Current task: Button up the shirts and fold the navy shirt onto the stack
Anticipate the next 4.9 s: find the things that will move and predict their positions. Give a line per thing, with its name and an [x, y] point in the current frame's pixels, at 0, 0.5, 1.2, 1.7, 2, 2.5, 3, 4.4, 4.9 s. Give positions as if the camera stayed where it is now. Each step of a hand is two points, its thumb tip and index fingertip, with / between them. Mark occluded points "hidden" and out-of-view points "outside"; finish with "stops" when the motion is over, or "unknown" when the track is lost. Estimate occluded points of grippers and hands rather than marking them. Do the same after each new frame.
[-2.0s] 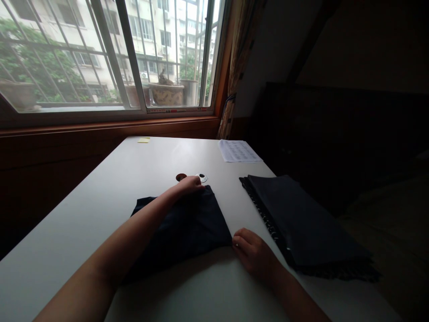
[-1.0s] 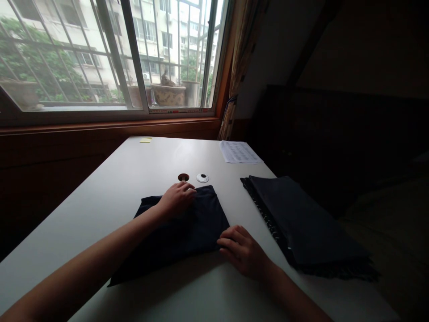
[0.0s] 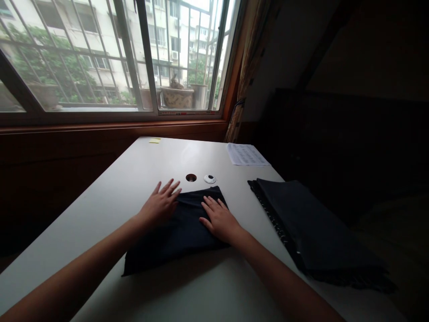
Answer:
folded navy shirt: [182, 227] [182, 227] [182, 227] [182, 227] [182, 227] [182, 227] [182, 227] [192, 225] [194, 223]
left hand: [177, 204]/[183, 192] [189, 223]/[189, 205] [190, 240]/[192, 219] [182, 233]/[183, 213] [182, 233]/[182, 213] [182, 232]/[182, 213] [183, 234]/[183, 216] [219, 187]/[218, 182] [219, 188]/[217, 185]
right hand: [200, 219]/[201, 203] [199, 202]/[200, 189] [192, 229]/[190, 210] [189, 237]/[185, 217] [191, 211]/[189, 196] [207, 184]/[207, 176] [213, 185]/[212, 177] [221, 235]/[216, 216] [224, 232]/[220, 215]

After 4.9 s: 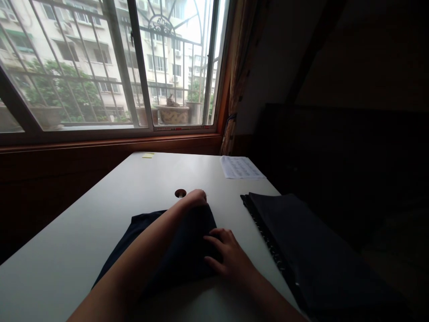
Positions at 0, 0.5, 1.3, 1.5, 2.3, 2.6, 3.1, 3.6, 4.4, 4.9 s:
folded navy shirt: [176, 247] [176, 246] [176, 247] [169, 249] [169, 249] [169, 249] [169, 249] [169, 249] [167, 252] [179, 263]
left hand: [208, 205]/[206, 201] [208, 199]/[209, 199] [207, 198]/[209, 196] [200, 223]/[207, 211] [186, 302]/[203, 270] [160, 291]/[177, 262] [153, 251]/[156, 228] [147, 250]/[152, 228] [134, 242]/[138, 243] [147, 303]/outside
right hand: [209, 259]/[205, 237] [216, 251]/[210, 248] [218, 254]/[213, 253] [218, 256]/[214, 255] [213, 264]/[216, 258] [212, 249]/[211, 248] [188, 224]/[191, 208] [208, 216]/[208, 210] [225, 250]/[227, 235] [215, 216]/[220, 207]

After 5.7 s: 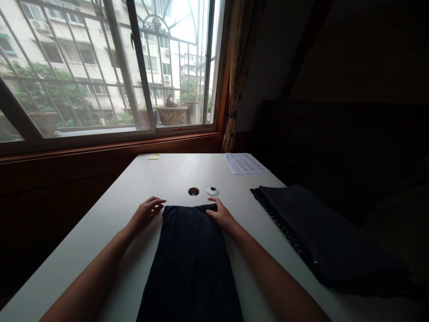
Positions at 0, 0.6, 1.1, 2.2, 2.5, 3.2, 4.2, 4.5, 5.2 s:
left hand: [163, 207]/[167, 204] [165, 209]/[170, 208] [165, 208]/[172, 208] [167, 209]/[174, 208] [165, 207]/[170, 207] [167, 209]/[170, 208] [178, 215]/[186, 210] [169, 209]/[174, 203] [183, 215]/[184, 203]
right hand: [207, 212]/[208, 200] [208, 211]/[209, 200] [208, 211]/[209, 201] [212, 209]/[212, 198] [211, 208]/[212, 199] [212, 208]/[212, 200] [213, 207]/[212, 202] [213, 207]/[212, 202] [217, 205]/[217, 201]

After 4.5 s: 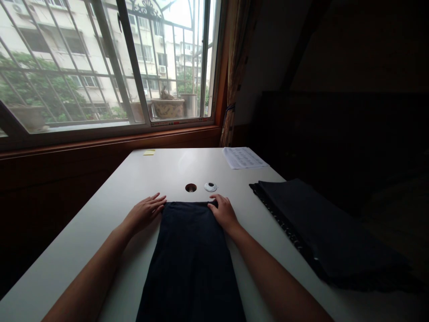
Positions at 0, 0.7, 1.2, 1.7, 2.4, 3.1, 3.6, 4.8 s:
folded navy shirt: [192, 252] [192, 253] [190, 253] [191, 251] [194, 247] [196, 243] [191, 243] [345, 215]
left hand: [164, 207]/[170, 200] [180, 213]/[181, 200] [169, 207]/[171, 201] [172, 209]/[173, 198] [180, 213]/[174, 194] [180, 208]/[171, 188] [176, 203]/[168, 188] [288, 181]/[257, 161]
right hand: [211, 204]/[210, 199] [215, 202]/[215, 198] [211, 206]/[215, 203] [213, 202]/[216, 200] [219, 196]/[219, 192] [220, 192]/[223, 190] [211, 218]/[219, 201] [355, 191]/[348, 168]

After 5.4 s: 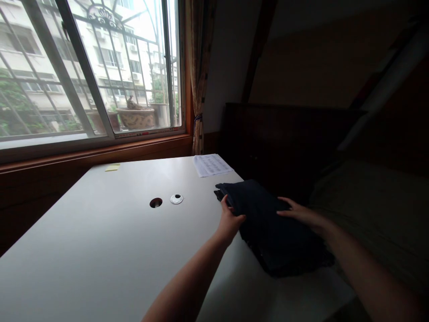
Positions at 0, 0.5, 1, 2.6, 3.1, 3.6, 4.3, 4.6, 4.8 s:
folded navy shirt: [269, 218] [276, 221] [278, 223] [274, 225] stops
left hand: [247, 216]/[227, 196] [263, 230]/[250, 208] [272, 256]/[261, 231] [194, 263]/[205, 248] [195, 262]/[206, 249] [197, 265]/[206, 255] [197, 265]/[204, 262] stops
right hand: [277, 208]/[278, 198] [289, 208]/[292, 198] [303, 217]/[306, 204] [249, 190]/[251, 184] [264, 203]/[262, 194] [293, 219]/[294, 207] [216, 197]/[217, 190] [215, 211]/[211, 201] [214, 213]/[208, 206]

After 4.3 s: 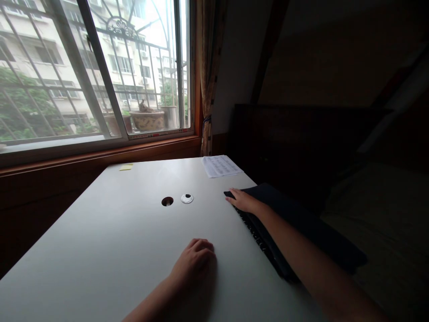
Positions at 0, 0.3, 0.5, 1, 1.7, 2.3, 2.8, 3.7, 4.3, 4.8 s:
right hand: [226, 198]/[227, 190] [225, 212]/[221, 202] [225, 214]/[218, 206] [233, 193]/[233, 192] [230, 192]/[232, 188] [235, 187]/[232, 187] [225, 198]/[222, 194] [280, 210]/[281, 201] [305, 238]/[300, 223] [284, 264]/[280, 239]

